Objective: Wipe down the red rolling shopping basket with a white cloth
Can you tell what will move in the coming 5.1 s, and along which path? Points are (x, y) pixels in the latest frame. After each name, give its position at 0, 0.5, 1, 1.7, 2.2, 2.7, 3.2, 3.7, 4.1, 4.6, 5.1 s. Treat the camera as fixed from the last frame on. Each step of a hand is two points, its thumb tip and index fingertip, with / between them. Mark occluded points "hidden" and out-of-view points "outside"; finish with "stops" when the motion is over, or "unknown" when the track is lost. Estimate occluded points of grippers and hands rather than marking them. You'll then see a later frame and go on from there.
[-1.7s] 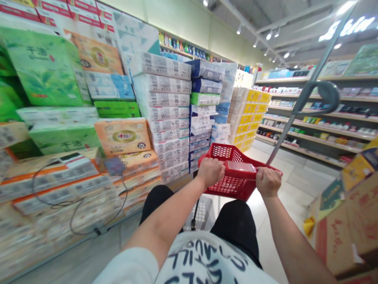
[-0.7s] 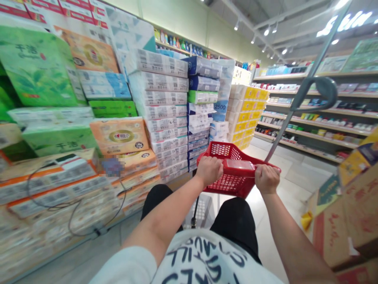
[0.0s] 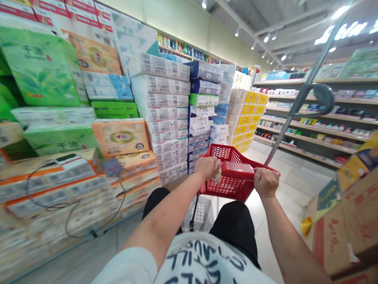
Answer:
white cloth: (217, 173) (214, 173) (212, 171) (218, 166) (233, 152) (223, 165) (227, 165) stops
left hand: (218, 162)/(215, 167) (216, 164)/(214, 167) (216, 161)/(212, 167) (216, 155)/(217, 161) (224, 160)/(223, 155) (219, 168)/(216, 171) (218, 169)/(215, 171) (218, 169)/(215, 172) (217, 168)/(215, 171) (217, 167)/(215, 170) (214, 165)/(212, 169)
right hand: (258, 172)/(255, 171) (258, 171)/(256, 171) (259, 172)/(256, 172) (250, 165)/(247, 160) (229, 163)/(228, 155) (222, 167)/(223, 159) (226, 169)/(226, 163) (228, 169)/(227, 163) (229, 169)/(228, 163) (230, 173)/(228, 166) (230, 172)/(228, 164)

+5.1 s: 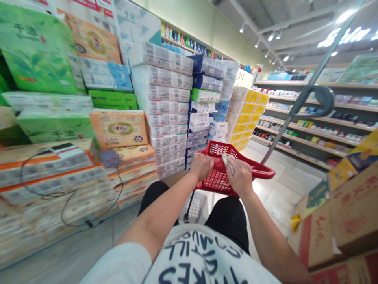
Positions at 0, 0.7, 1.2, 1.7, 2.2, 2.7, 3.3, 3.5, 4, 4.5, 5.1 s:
white cloth: (226, 160) (228, 162) (232, 162) (236, 161) (229, 160) (225, 159) (226, 161) (223, 160) (234, 160) (236, 161) (237, 162)
right hand: (228, 168)/(227, 161) (228, 171)/(227, 162) (233, 165)/(233, 159) (238, 168)/(237, 161) (231, 165)/(230, 159) (227, 165)/(226, 158) (226, 172)/(224, 162) (225, 168)/(222, 160) (235, 165)/(234, 159) (239, 164)/(238, 158) (239, 172)/(239, 162)

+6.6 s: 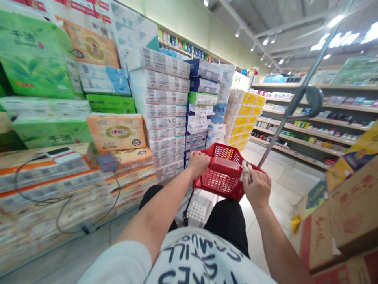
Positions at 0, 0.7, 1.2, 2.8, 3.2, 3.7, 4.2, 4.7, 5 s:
white cloth: (246, 169) (246, 169) (245, 169) (249, 174) (248, 171) (251, 175) (253, 176) (257, 172) (259, 170)
right hand: (247, 172)/(247, 170) (248, 165)/(248, 172) (246, 167)/(246, 173) (251, 171)/(249, 169) (249, 169)/(248, 173) (251, 171)/(250, 173) (255, 176)/(253, 171) (266, 173)/(258, 170) (263, 167)/(256, 172)

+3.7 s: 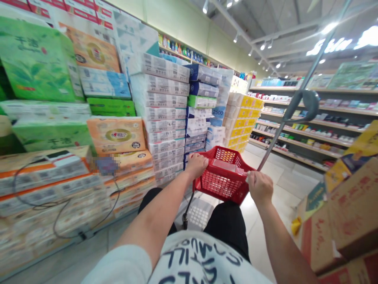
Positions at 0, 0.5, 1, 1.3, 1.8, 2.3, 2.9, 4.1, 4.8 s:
white cloth: (250, 177) (252, 178) (256, 175) (258, 173) (252, 171) (250, 173) (246, 180) (232, 165) (241, 166)
left hand: (205, 162)/(205, 165) (205, 163)/(205, 164) (206, 163)/(205, 165) (205, 163)/(205, 165) (205, 162)/(204, 165) (207, 163)/(206, 165) (208, 165)/(208, 166) (212, 162)/(208, 167) (214, 164)/(210, 169)
right hand: (250, 173)/(249, 176) (254, 179)/(252, 174) (265, 175)/(257, 172) (262, 169)/(256, 175) (252, 171)/(253, 178) (251, 171)/(251, 177) (248, 175)/(247, 171) (232, 165)/(231, 161) (224, 169)/(222, 162)

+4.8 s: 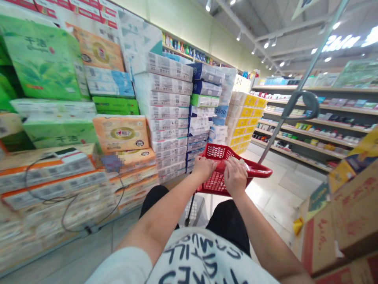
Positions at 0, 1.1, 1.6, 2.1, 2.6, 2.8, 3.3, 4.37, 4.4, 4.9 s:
white cloth: (244, 165) (219, 165) (220, 167) (219, 167) (213, 166) (213, 171) (214, 171) (212, 168) (212, 169) (214, 171)
left hand: (217, 163)/(213, 168) (220, 164)/(220, 152) (217, 163)/(212, 167) (220, 163)/(212, 169) (213, 160)/(206, 167) (214, 168)/(212, 167) (213, 166)/(211, 167) (213, 163)/(208, 169) (213, 164)/(208, 168) (214, 167)/(211, 167)
right hand: (227, 168)/(225, 161) (221, 156)/(224, 146) (233, 161)/(231, 164) (232, 168)/(230, 163) (232, 169)/(230, 164) (234, 170)/(231, 165) (235, 170)/(232, 165) stops

